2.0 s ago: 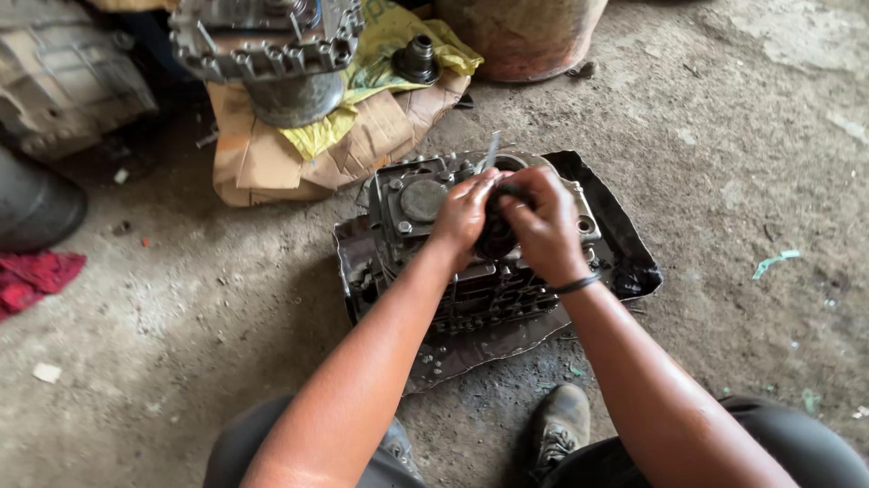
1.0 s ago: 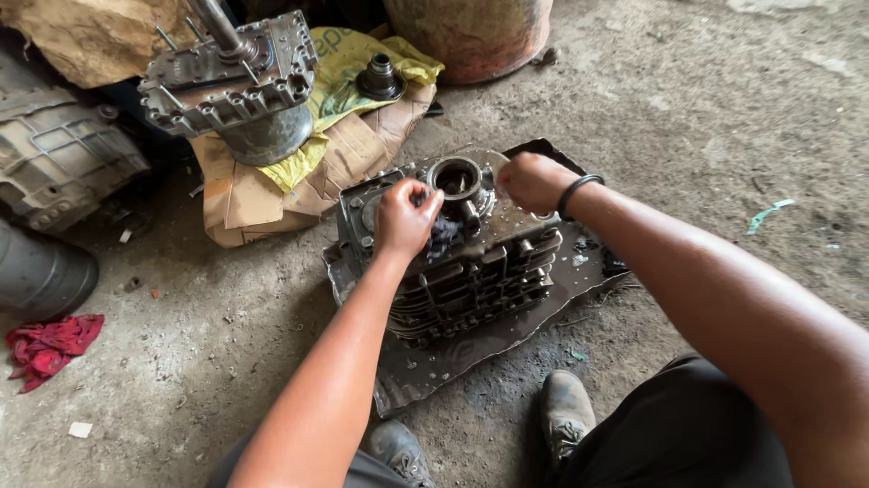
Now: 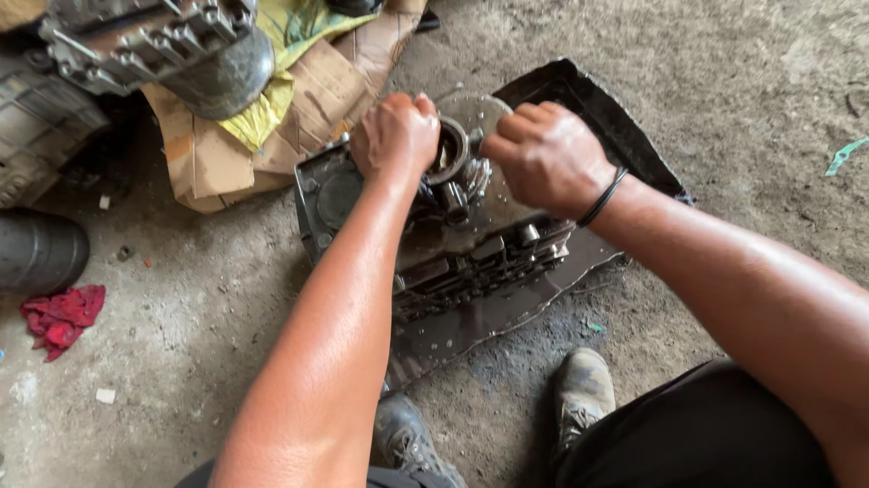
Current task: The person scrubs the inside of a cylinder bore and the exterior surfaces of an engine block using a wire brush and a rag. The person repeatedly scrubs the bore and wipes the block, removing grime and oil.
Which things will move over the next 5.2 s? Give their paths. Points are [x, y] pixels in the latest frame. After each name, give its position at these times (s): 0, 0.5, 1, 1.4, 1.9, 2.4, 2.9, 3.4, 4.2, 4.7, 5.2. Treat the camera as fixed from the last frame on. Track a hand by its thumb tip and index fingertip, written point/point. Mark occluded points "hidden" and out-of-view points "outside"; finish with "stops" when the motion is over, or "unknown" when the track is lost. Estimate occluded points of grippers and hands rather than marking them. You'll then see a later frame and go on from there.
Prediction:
dark oily rag: [422, 199] [424, 195] [422, 189] [421, 186] [421, 186] [422, 185] [420, 185] [421, 186] [422, 180] [420, 183] [419, 187]
thin metal scraping tool: [478, 153] [475, 158] [482, 154] [488, 153] [477, 165] [487, 158] [477, 163] [472, 166] [463, 172] hidden hidden
right hand: [503, 156]/[501, 160] [500, 160]/[501, 161] [504, 158]/[498, 154] [505, 150]/[500, 151] [502, 160]/[504, 170] [491, 165]/[500, 178] [487, 168]/[495, 176] [481, 175]/[492, 181] [481, 186]/[489, 188] [490, 175]/[501, 187] [503, 176]/[509, 181]

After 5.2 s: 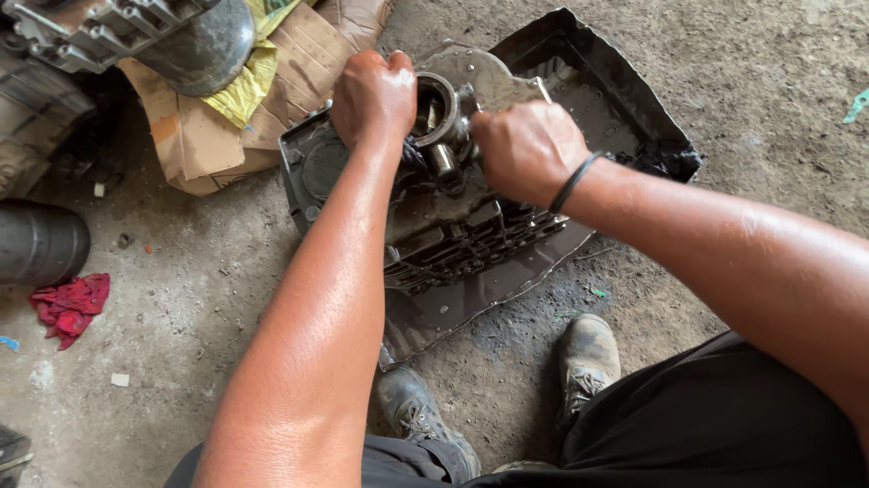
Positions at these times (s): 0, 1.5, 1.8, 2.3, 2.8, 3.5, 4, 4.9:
right hand: [497, 137]/[504, 143] [501, 130]/[498, 139] [489, 127]/[489, 130] [494, 130]/[503, 134] [484, 122]/[494, 131] [475, 132]/[493, 139] [482, 127]/[496, 139] [488, 123]/[496, 139]

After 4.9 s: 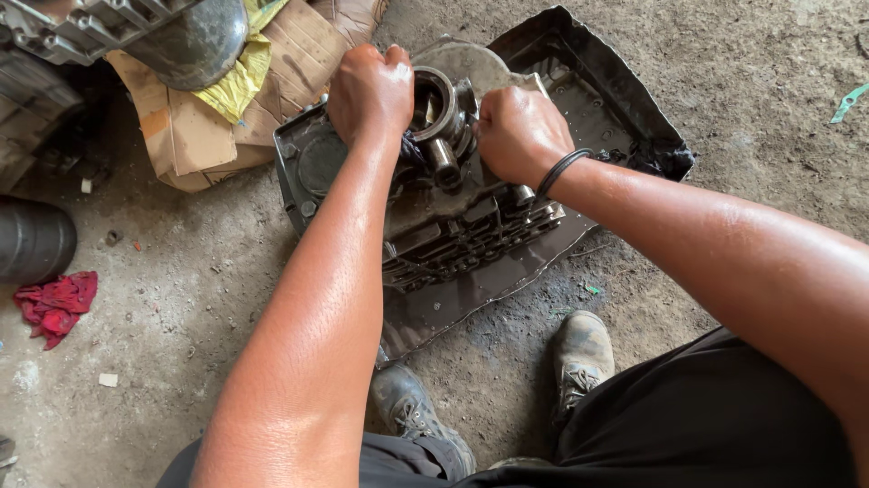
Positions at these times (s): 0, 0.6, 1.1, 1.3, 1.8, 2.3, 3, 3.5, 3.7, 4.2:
thin metal scraping tool: [474, 126] [471, 137] [460, 147] [471, 116] [475, 124] [470, 137] [473, 136] [465, 147] [462, 151] [466, 118]
right hand: [487, 123]/[494, 139] [484, 131]/[493, 141] [474, 142]/[486, 146] [481, 114]/[488, 124] [477, 121]/[488, 129] [472, 130]/[483, 133] [474, 129]/[485, 132] [477, 129]/[489, 136] [468, 133]/[480, 138] [475, 116]/[486, 120]

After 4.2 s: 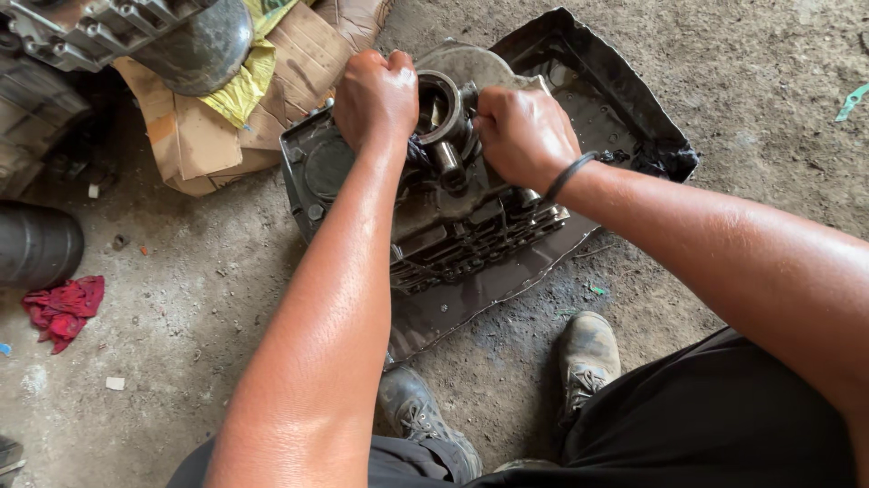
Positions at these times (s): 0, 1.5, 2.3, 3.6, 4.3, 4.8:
right hand: [479, 117]/[489, 121] [487, 119]/[491, 126] [476, 118]/[490, 129] [480, 123]/[491, 128] [501, 132]/[497, 129] [499, 123]/[484, 125]

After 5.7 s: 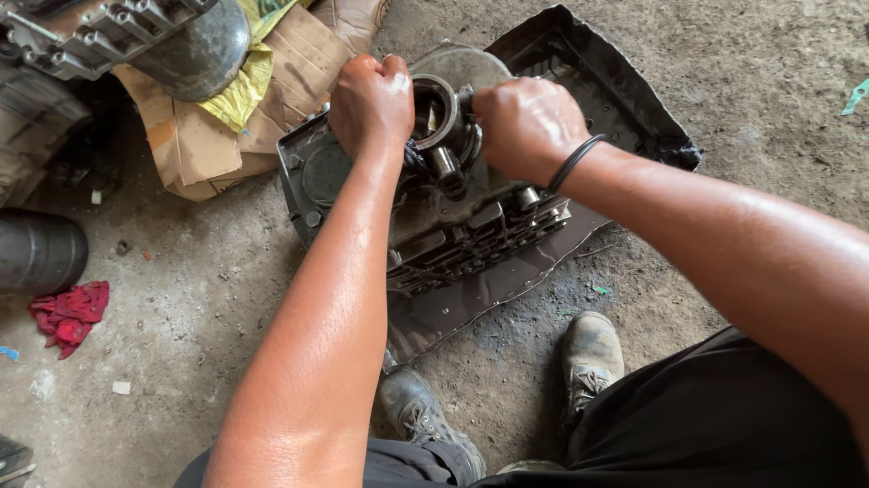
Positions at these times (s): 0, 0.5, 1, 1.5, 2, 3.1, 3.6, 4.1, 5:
thin metal scraping tool: [472, 122] [467, 115] [470, 115] [468, 110] [467, 114] [460, 102] [465, 101] [473, 125] [467, 129]
right hand: [497, 123]/[490, 122] [480, 113]/[484, 120] [483, 114]/[483, 124] [484, 108]/[485, 119] [490, 114]/[489, 130] [477, 109]/[475, 119] [483, 99]/[484, 109] [497, 130]/[493, 133] [486, 126]/[493, 135]

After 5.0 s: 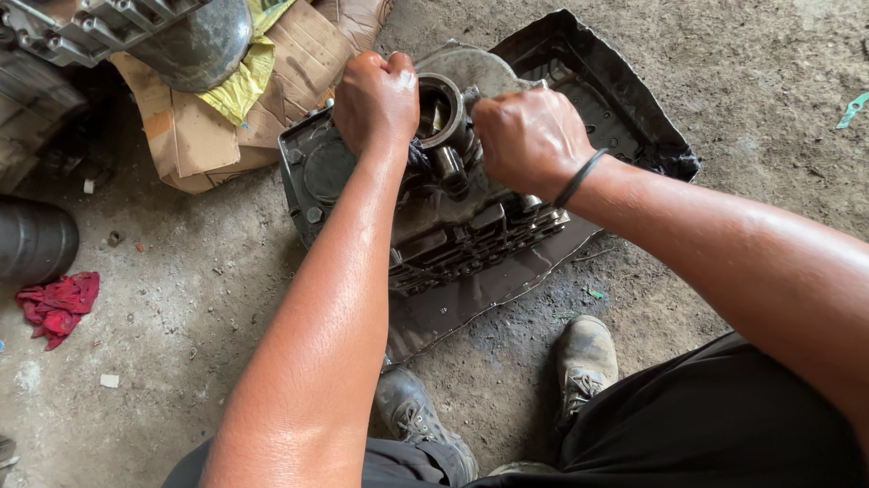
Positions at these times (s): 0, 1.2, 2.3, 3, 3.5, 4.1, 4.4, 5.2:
thin metal scraping tool: [471, 126] [471, 145] [475, 137] [473, 143] [478, 129] [475, 137] [472, 146] [473, 153]
right hand: [490, 123]/[497, 132] [492, 139]/[502, 154] [489, 134]/[496, 147] [474, 137]/[482, 147] [483, 134]/[486, 137] [476, 139]/[485, 145] [476, 144]/[485, 153] [471, 147]/[482, 159]

